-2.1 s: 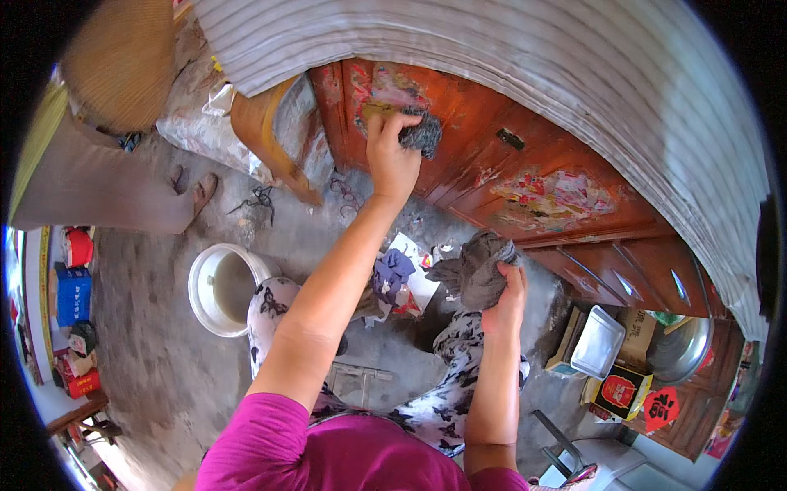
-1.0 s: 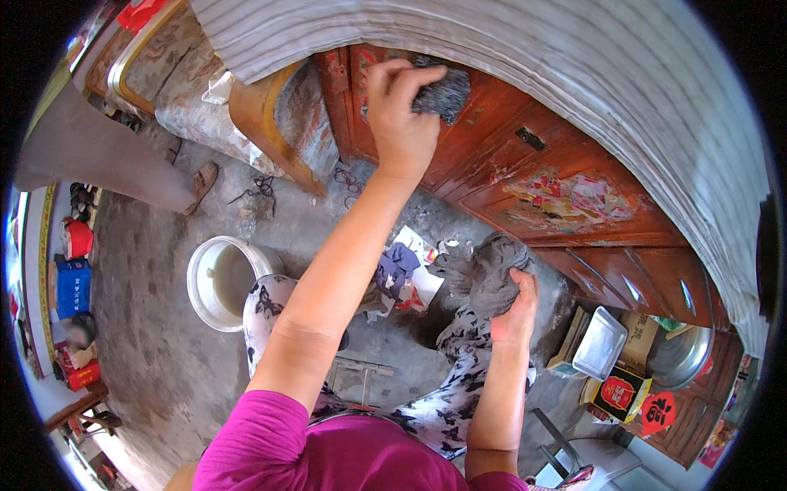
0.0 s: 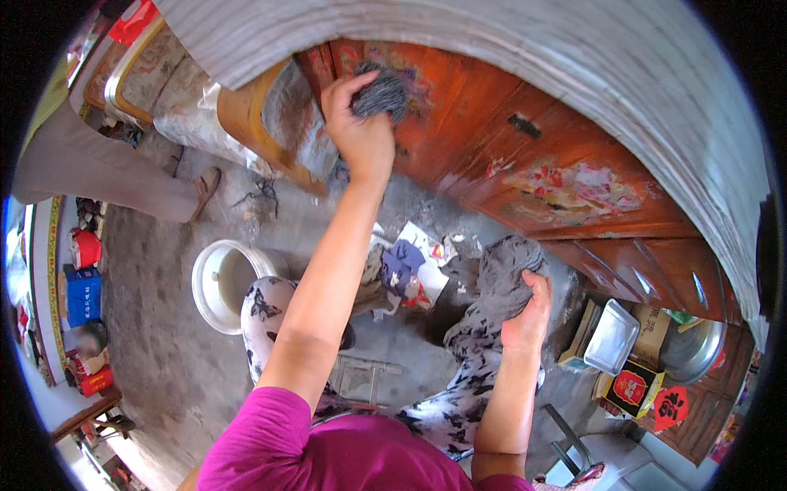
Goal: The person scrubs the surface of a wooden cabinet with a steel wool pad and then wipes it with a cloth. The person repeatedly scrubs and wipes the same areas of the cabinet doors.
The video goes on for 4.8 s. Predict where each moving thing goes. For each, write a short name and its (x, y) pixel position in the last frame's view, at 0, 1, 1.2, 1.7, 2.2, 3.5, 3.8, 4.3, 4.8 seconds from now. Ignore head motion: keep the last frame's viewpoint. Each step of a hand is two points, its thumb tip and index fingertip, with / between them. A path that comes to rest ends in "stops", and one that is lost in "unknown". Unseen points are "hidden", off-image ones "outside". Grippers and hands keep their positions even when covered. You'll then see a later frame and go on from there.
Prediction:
steel wool pad: (381, 93) (414, 145) (399, 161) (380, 167) (393, 182) (428, 173) (436, 157) (460, 176) (460, 180)
left hand: (373, 104)/(370, 80) (401, 157)/(402, 139) (398, 168)/(391, 156) (378, 170)/(372, 156) (394, 186)/(387, 171) (417, 181)/(423, 160) (427, 165)/(435, 143) (444, 190)/(459, 166) (447, 186)/(456, 171)
right hand: (525, 274)/(529, 253) (533, 285)/(533, 264) (532, 282)/(533, 261) (533, 286)/(535, 265) (532, 291)/(533, 273) (537, 285)/(539, 266) stops

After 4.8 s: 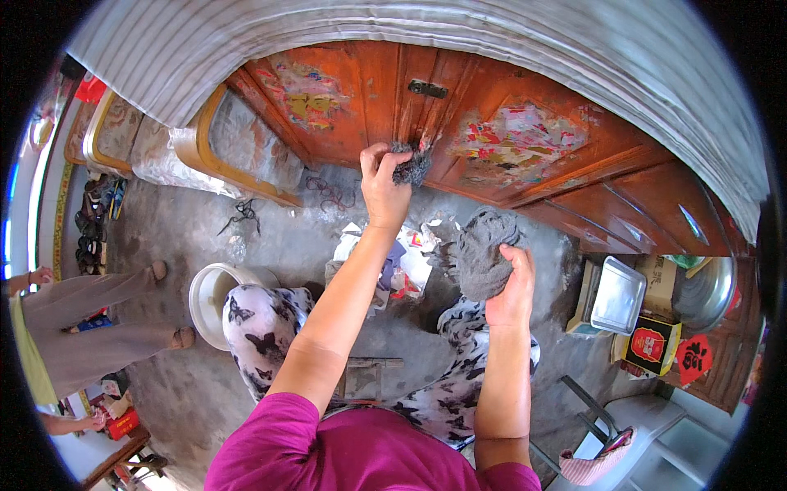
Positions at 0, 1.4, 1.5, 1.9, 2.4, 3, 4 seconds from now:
steel wool pad: (412, 163) (422, 168) (408, 176) (424, 168) (418, 170) (463, 138) (460, 181)
grey wiping cloth: (482, 252) (490, 260) (495, 260) (494, 261) (494, 263) (499, 261) (476, 258)
left hand: (402, 172)/(405, 155) (408, 181)/(428, 163) (400, 189)/(417, 167) (406, 181)/(429, 162) (408, 180)/(426, 162) (451, 150)/(482, 126) (448, 185)/(453, 176)
right hand: (506, 248)/(505, 233) (510, 257)/(512, 236) (519, 254)/(521, 234) (514, 259)/(516, 238) (514, 261)/(515, 241) (517, 258)/(519, 237) (496, 253)/(498, 227)

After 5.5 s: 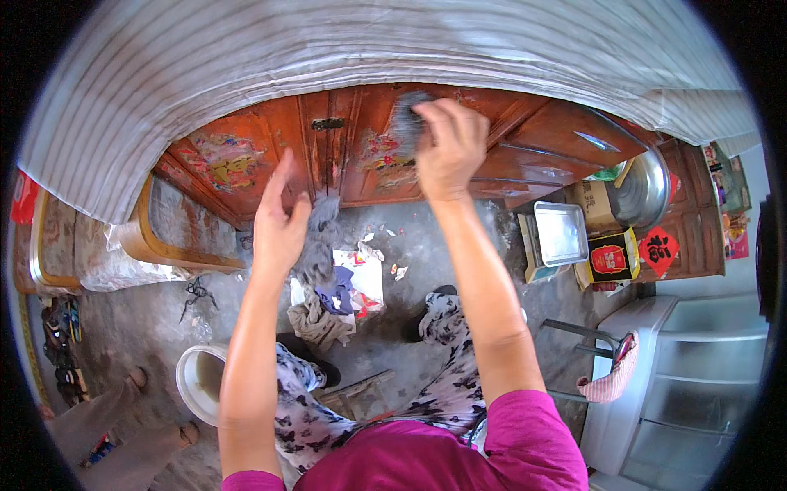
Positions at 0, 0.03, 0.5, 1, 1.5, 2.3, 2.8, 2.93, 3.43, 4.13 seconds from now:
steel wool pad: (412, 122) (434, 121) (498, 125) (391, 112) (497, 125) (424, 159) (434, 138) (433, 147) (432, 121) (418, 168)
grey wiping cloth: (317, 243) (318, 235) (343, 222) (336, 220) (339, 223) (342, 220) (343, 226) stops
left hand: (303, 198)/(294, 154) (302, 188)/(290, 140) (328, 181)/(311, 131) (326, 180)/(309, 128) (327, 185)/(313, 131) (328, 186)/(317, 132) (327, 191)/(317, 136) (323, 188)/(314, 134) (327, 196)/(320, 141) (330, 195)/(327, 144)
right hand: (438, 121)/(432, 107) (449, 122)/(443, 105) (476, 126)/(488, 106) (430, 121)/(423, 96) (467, 120)/(484, 112) (439, 155)/(436, 140) (433, 144)/(439, 130) (436, 144)/(438, 132) (428, 134)/(427, 119) (412, 175)/(421, 152)

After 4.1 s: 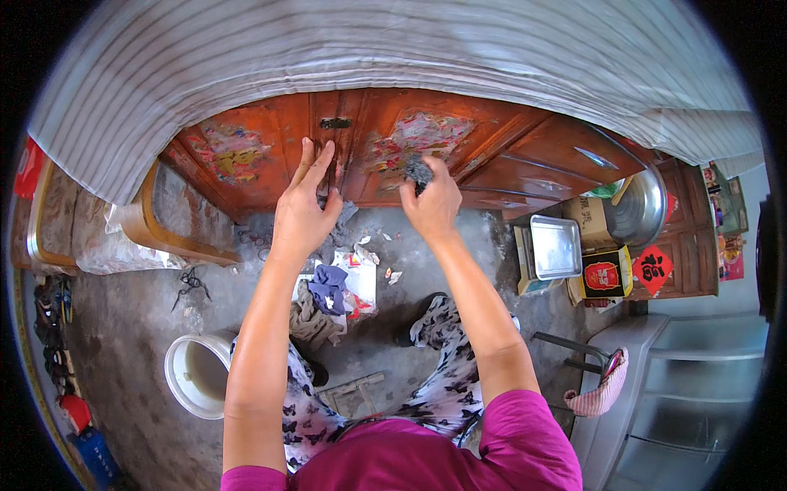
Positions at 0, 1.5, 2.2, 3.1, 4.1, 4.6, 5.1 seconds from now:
steel wool pad: (418, 172) (447, 138) (442, 135) (414, 175) (435, 158) stops
right hand: (412, 178)/(422, 156) (432, 133)/(445, 133) (424, 134)/(440, 129) (407, 183)/(418, 164) (442, 162)/(438, 142) (453, 157)/(442, 132) (449, 155)/(436, 132)

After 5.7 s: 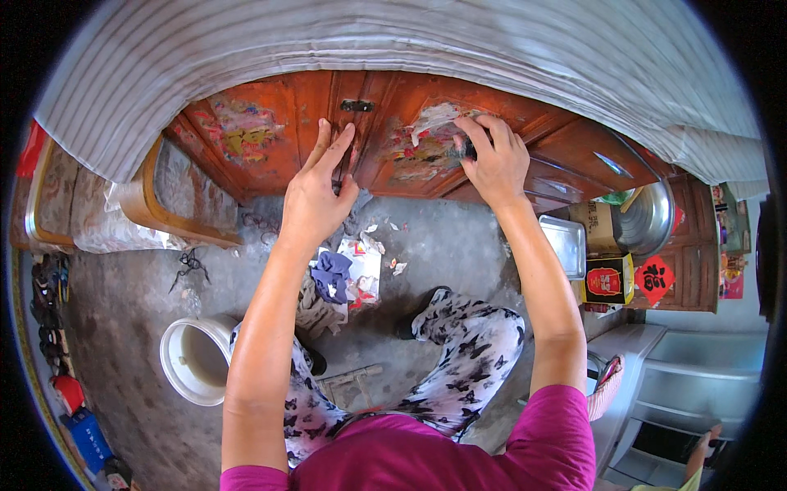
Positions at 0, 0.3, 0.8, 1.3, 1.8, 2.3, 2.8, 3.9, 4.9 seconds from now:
steel wool pad: (466, 149) (454, 152) hidden hidden hidden hidden (419, 191) (419, 211) (372, 210)
grey wiping cloth: (354, 215) (348, 217) (328, 214) (309, 213) (310, 214) (332, 219) (342, 221) (347, 215) (350, 215)
left hand: (343, 178)/(349, 126) (338, 181)/(345, 126) (311, 165)/(326, 125) (298, 159)/(310, 124) (299, 161)/(312, 124) (313, 177)/(332, 130) (333, 182)/(343, 129) stops
right hand: (464, 149)/(459, 128) (457, 149)/(454, 129) (437, 134)/(437, 126) (420, 130)/(422, 128) (412, 128)/(412, 122) (390, 191)/(391, 170) (404, 187)/(414, 172) (416, 191)/(419, 203) (363, 175)/(384, 177)

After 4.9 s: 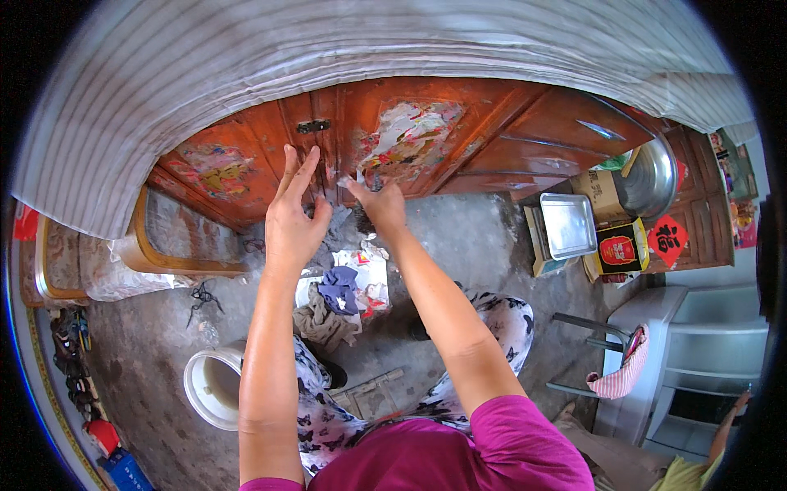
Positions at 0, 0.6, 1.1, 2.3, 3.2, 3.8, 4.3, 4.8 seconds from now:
steel wool pad: (366, 218) (369, 233) (369, 194) (382, 174) (428, 165) (414, 190) (406, 205) (435, 174)
right hand: (351, 186)/(374, 184) (359, 202)/(363, 211) (360, 173)/(367, 182) (371, 166)/(391, 168) (458, 149)/(460, 153) (412, 186)/(429, 177) (410, 201)/(421, 191) (435, 173)/(451, 173)

